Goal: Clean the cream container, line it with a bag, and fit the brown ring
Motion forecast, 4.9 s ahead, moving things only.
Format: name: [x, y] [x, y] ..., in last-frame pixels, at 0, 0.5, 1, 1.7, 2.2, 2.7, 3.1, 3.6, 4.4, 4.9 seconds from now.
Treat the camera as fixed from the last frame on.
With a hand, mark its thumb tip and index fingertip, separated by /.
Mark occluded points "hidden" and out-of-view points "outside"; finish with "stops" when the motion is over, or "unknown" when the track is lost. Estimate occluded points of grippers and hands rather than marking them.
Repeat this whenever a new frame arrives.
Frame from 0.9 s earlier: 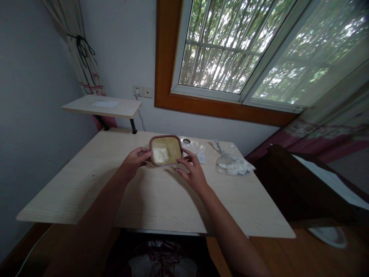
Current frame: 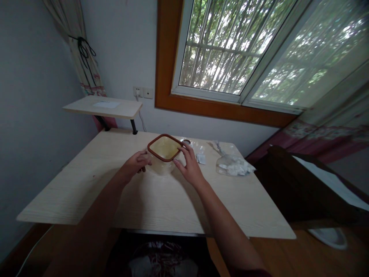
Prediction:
cream container with brown rim: [163, 154] [164, 155] [170, 152] [182, 148] [209, 144] [208, 149] [211, 150] [215, 153] stops
left hand: [152, 158]/[149, 153] [151, 153]/[151, 141] [157, 159]/[155, 149] [148, 158]/[148, 157] [150, 160]/[150, 160] stops
right hand: [175, 161]/[177, 148] [172, 164]/[181, 144] [180, 160]/[179, 149] [195, 152]/[192, 148] [223, 146]/[221, 144] [222, 150]/[219, 148] [227, 151]/[224, 150] [231, 156]/[229, 154] [192, 173]/[188, 170] [184, 173]/[181, 174]

